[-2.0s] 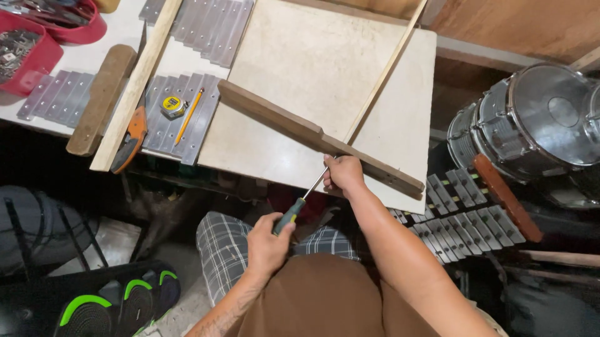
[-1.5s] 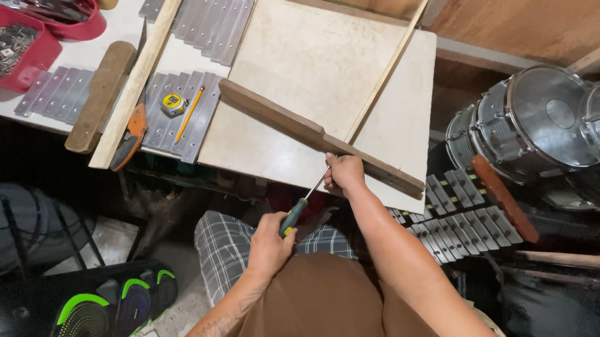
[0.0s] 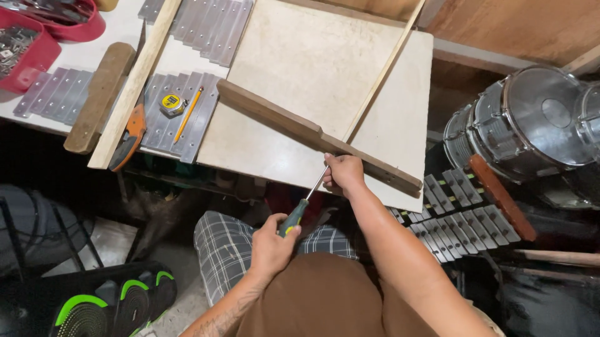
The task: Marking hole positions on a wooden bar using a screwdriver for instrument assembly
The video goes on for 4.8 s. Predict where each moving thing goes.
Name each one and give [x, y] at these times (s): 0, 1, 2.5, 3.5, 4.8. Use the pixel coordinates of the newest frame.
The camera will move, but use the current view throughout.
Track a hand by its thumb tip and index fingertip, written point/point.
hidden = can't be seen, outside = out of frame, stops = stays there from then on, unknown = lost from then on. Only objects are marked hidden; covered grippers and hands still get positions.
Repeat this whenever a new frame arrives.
left hand: [298, 229]/[285, 217] [283, 217]/[292, 218] [304, 236]/[291, 226] [297, 233]/[289, 211] [297, 224]/[306, 228]
right hand: [326, 156]/[326, 166] [326, 157]/[325, 167] [310, 198]/[307, 196] [328, 168]/[329, 166] [332, 160]/[330, 163]

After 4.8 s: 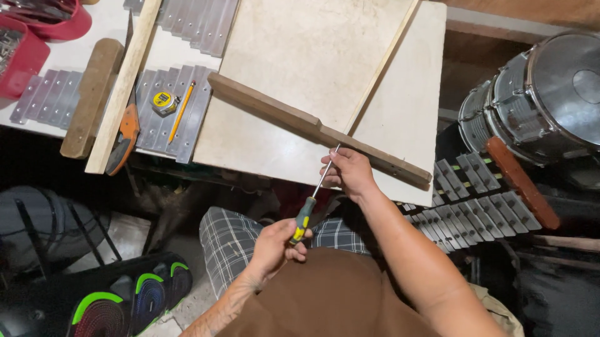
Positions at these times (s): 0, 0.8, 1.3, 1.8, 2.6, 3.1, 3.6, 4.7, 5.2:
left hand: [295, 222]/[305, 225] [283, 216]/[295, 227] [301, 214]/[303, 213] [301, 218]/[305, 221] [284, 215]/[292, 228] [294, 225]/[297, 224] [304, 232]/[285, 207] [293, 233]/[291, 217] [287, 219]/[295, 228]
right hand: [331, 153]/[329, 155] [320, 166]/[317, 166] [324, 163]/[322, 163] [323, 159]/[321, 163] [325, 154]/[323, 163] [325, 152]/[324, 162] [319, 167]/[317, 170] [321, 161]/[321, 168] [321, 157]/[324, 167]

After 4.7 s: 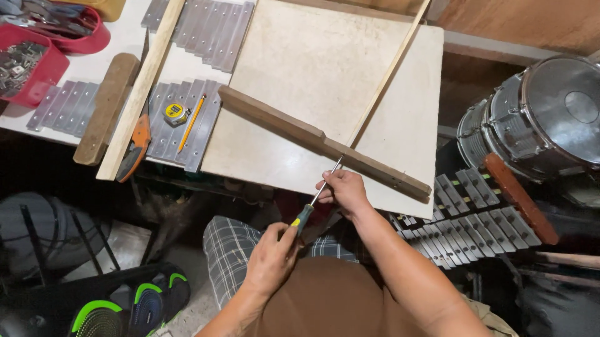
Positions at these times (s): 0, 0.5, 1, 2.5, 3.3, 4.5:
left hand: [296, 242]/[295, 227] [290, 229]/[297, 237] [294, 239]/[290, 225] [289, 228]/[294, 223] [288, 230]/[288, 225] [295, 240]/[290, 225]

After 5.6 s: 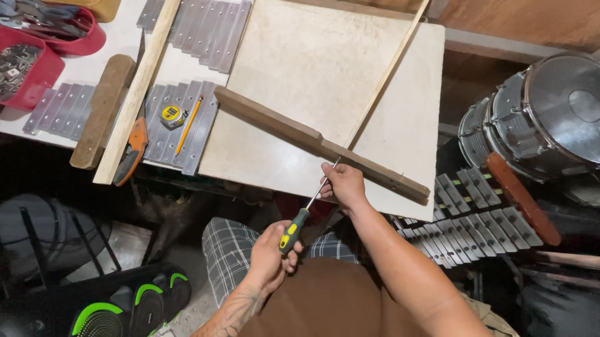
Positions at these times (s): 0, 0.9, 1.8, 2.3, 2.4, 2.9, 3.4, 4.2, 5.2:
green and yellow screwdriver: [307, 206] [302, 217] [299, 122] [297, 146] [298, 147] [300, 143] [303, 134] [309, 119] [310, 119]
brown wooden bar with thin pale strip attached: [320, 144] [320, 144] [318, 150] [317, 161] [317, 162] [318, 164] [320, 161] [325, 150] [324, 147]
left hand: [281, 225]/[292, 225] [277, 229]/[278, 246] [274, 138]/[284, 122] [277, 158]/[278, 147] [278, 159]/[279, 146] [273, 158]/[280, 144] [274, 150]/[284, 137] [282, 138]/[291, 123] [285, 140]/[291, 120]
right hand: [323, 164]/[326, 175] [336, 170]/[337, 190] [376, 186]/[377, 167] [383, 186]/[380, 176] [383, 186]/[380, 176] [385, 197]/[382, 181] [380, 196]/[380, 177] [381, 187]/[383, 168] [360, 174]/[371, 168]

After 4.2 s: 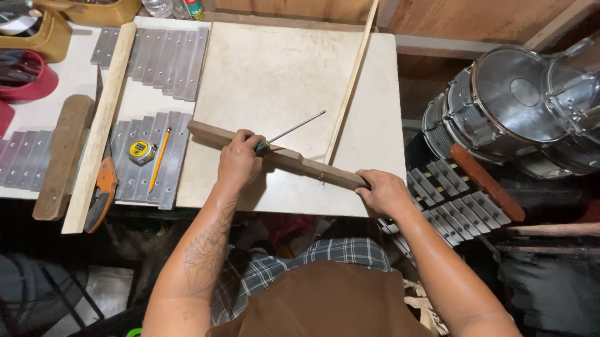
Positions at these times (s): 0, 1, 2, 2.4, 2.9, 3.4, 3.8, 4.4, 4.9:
green and yellow screwdriver: [280, 136] [281, 135] [253, 162] [242, 204] [248, 191] [256, 188] [251, 199] [289, 229] [298, 227]
left hand: [256, 158]/[263, 141] [259, 158]/[263, 139] [250, 179]/[232, 163] [245, 224]/[233, 217] [254, 215]/[243, 209] [261, 213]/[251, 208] [256, 223]/[245, 218] [281, 261]/[277, 239] [294, 266]/[291, 241]
right hand: [359, 191]/[357, 172] [337, 181]/[347, 174] [442, 192]/[416, 177] unknown

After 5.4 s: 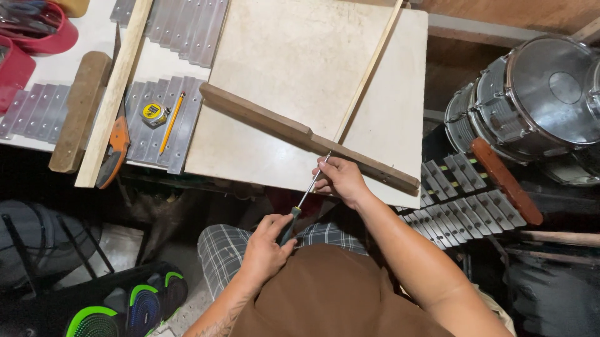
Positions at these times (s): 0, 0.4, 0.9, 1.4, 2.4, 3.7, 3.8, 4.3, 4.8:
left hand: [294, 242]/[292, 216] [291, 239]/[286, 224] [288, 232]/[283, 219] [298, 245]/[287, 221] [291, 237]/[290, 226] [288, 230]/[286, 220] [283, 226]/[285, 219] [289, 228]/[284, 223] [272, 218]/[284, 217]

